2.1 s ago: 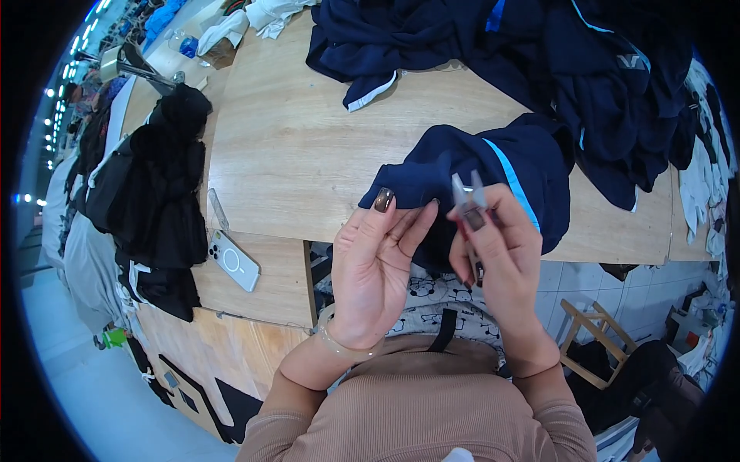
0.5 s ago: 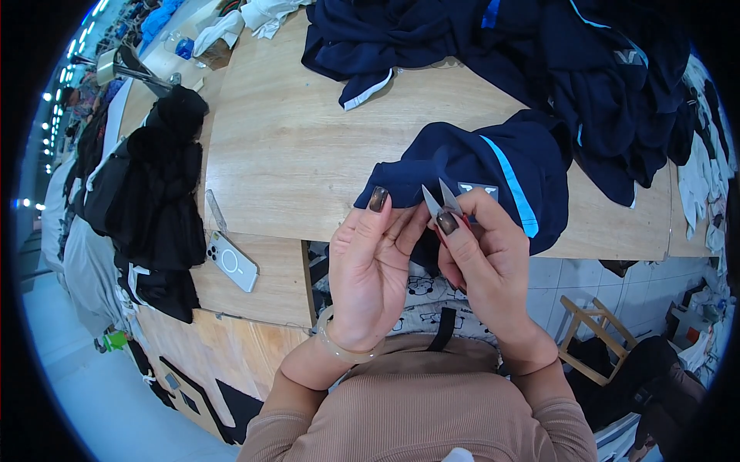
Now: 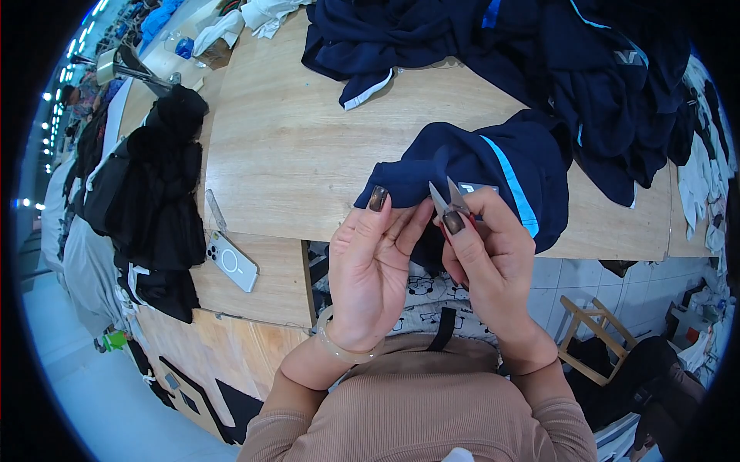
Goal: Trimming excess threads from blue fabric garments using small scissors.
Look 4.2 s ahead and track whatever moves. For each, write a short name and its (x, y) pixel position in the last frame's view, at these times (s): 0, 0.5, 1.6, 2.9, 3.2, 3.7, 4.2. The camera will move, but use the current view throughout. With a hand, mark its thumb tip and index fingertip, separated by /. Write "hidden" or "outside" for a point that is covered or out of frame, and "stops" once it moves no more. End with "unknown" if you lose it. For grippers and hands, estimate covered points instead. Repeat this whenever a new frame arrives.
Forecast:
navy garment with light blue stripe: (480, 171) (481, 171) (483, 172) (482, 172) (486, 163) (466, 130) (447, 148)
small red-handled thread snips: (451, 207) (446, 209) (449, 209) (450, 210) (457, 201) (588, 184) (573, 193)
left hand: (371, 207)/(397, 187) (369, 206)/(396, 190) (373, 204)/(399, 188) (374, 206)/(400, 192) (373, 194)/(398, 183) (239, 18)/(291, 14) (338, 21)/(352, 13)
right hand: (449, 222)/(448, 227) (445, 225)/(444, 230) (450, 221)/(448, 230) (449, 226)/(448, 224) (461, 217)/(459, 219) (584, 187)/(576, 188) (565, 196)/(564, 197)

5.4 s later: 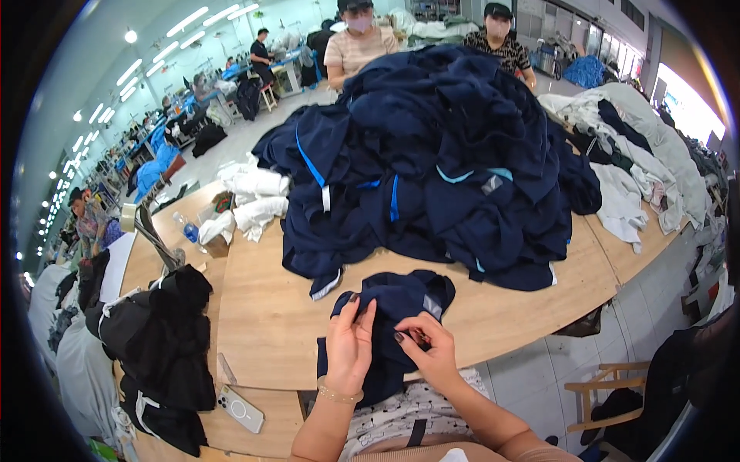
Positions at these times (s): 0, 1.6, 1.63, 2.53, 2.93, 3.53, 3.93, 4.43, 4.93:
navy garment with light blue stripe: (391, 321) (414, 312) (415, 313) (396, 332) (397, 327) (398, 324) (390, 324) (440, 308) (638, 325)
small red-handled thread snips: (414, 336) (443, 277) (444, 278) (419, 309) (423, 317) (432, 305) (440, 302) (490, 298) (527, 397)
left hand: (351, 300)/(359, 298) (334, 266)/(377, 247) (333, 267)/(376, 248) (331, 299)/(345, 285) (362, 310)/(366, 306) (349, 297)/(357, 291) (339, 293)/(351, 286) (418, 291)/(440, 265) (667, 306)/(675, 281)
right hand: (401, 336)/(403, 327) (424, 267)/(423, 265) (424, 268)/(423, 266) (409, 303)/(405, 291) (411, 313)/(411, 301) (422, 311)/(423, 295) (433, 311)/(430, 299) (482, 302)/(486, 295) (522, 399)/(527, 395)

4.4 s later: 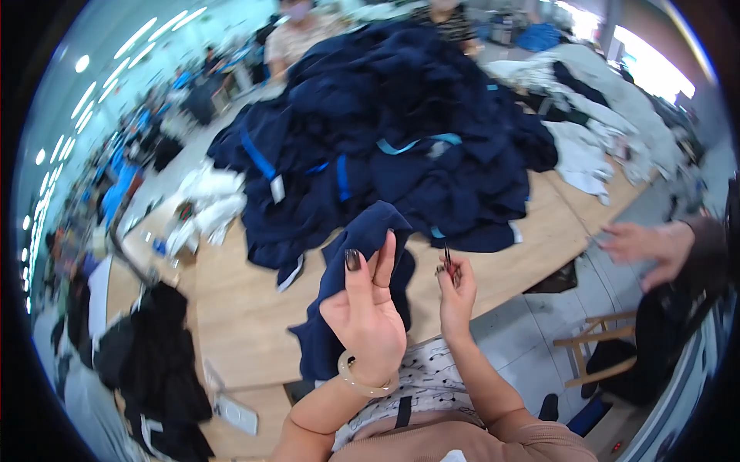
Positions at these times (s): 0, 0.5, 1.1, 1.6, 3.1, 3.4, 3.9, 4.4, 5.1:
navy garment with light blue stripe: (364, 271) (583, 266) (682, 370) stops
small red-handled thread snips: (449, 264) (513, 359) (510, 364) (483, 323) (474, 326) stops
left hand: (353, 261)/(372, 233) (639, 249)/(643, 223) (667, 306)/(681, 290) (589, 425)/(652, 120) unknown
right hand: (441, 269)/(444, 262) (508, 362)/(513, 357) (504, 364)/(507, 363) (479, 327)/(484, 322) (469, 328)/(473, 323) (467, 329)/(471, 324) (470, 333)/(472, 330) stops

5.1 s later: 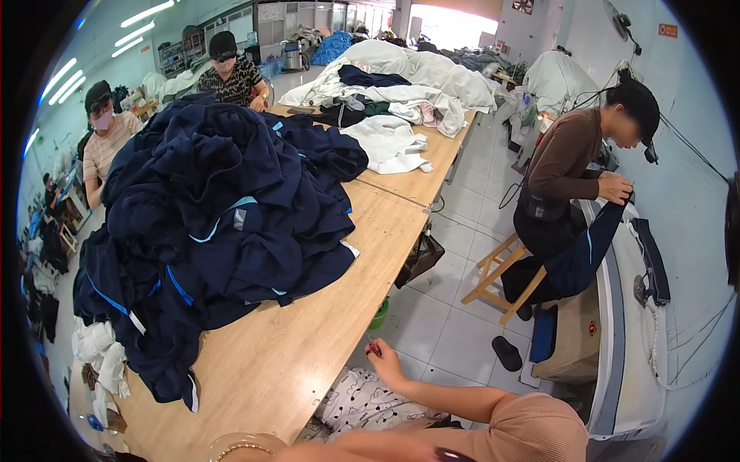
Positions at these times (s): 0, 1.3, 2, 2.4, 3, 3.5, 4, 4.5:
small red-handled thread snips: (373, 348) (370, 347) (374, 344) (377, 346) (355, 353) (358, 350) stops
left hand: (389, 449)/outside (583, 451)/(285, 456) unknown
right hand: (369, 352)/(369, 350) (367, 352)/(367, 350) (367, 352)/(366, 350) (370, 352)/(369, 350) (352, 356)/(354, 355) (353, 353)/(355, 352) stops

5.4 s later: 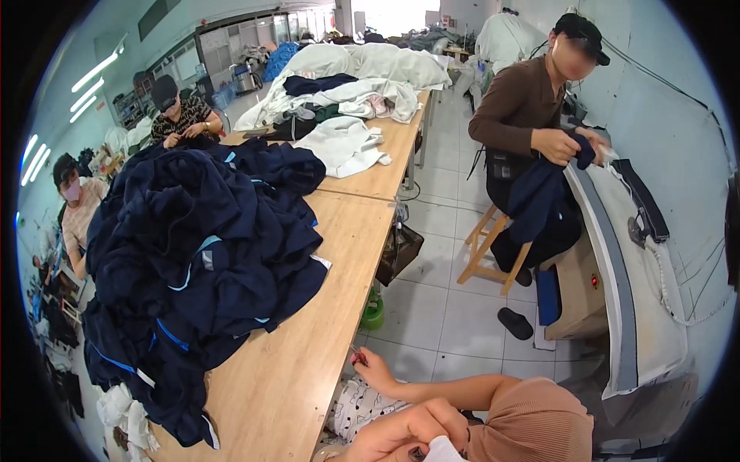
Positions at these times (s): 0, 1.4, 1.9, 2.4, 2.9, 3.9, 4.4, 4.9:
navy garment with light blue stripe: (541, 187) (356, 250) (212, 337) (186, 430) (258, 406) (246, 410) (237, 413) (236, 412)
small red-handled thread snips: (357, 357) (390, 230) (246, 269) (178, 306) (295, 357) (282, 386) (267, 418) (263, 417)
left hand: outside (349, 219)/(342, 215) (111, 396)/(105, 365) outside (266, 455)/(275, 451) (246, 442)/(247, 433) (241, 440)/(242, 425) (243, 441)/(240, 426)
right hand: (354, 362)/(354, 360) (383, 230)/(393, 209) (226, 285)/(228, 285) (172, 325)/(171, 327) (296, 361)/(287, 361) (280, 398)/(267, 387) (274, 423)/(251, 404) (271, 423)/(249, 404)

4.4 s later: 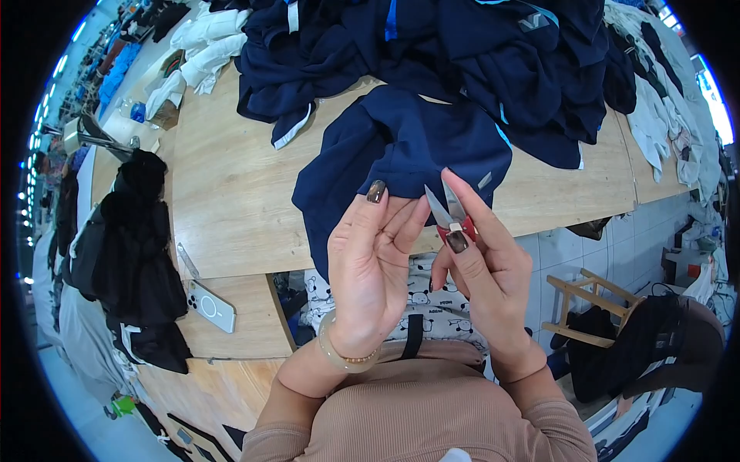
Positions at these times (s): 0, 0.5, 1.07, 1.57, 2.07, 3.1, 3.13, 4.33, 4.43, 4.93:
small red-handled thread snips: (451, 217) (452, 213) (453, 211) (459, 216) (465, 210) (495, 209) (499, 208) (470, 212) stops
left hand: (368, 193)/(397, 180) (368, 197)/(391, 178) (366, 200)/(391, 179) (394, 197)/(398, 170) (408, 193)/(405, 165) (416, 193)/(408, 166) (418, 192)/(409, 164) unknown
right hand: (456, 236)/(452, 178) (457, 233)/(452, 177) (457, 231)/(454, 174) (460, 239)/(458, 178) (469, 231)/(465, 174) (489, 233)/(487, 194) (494, 233)/(494, 199) (469, 236)/(466, 206) stops

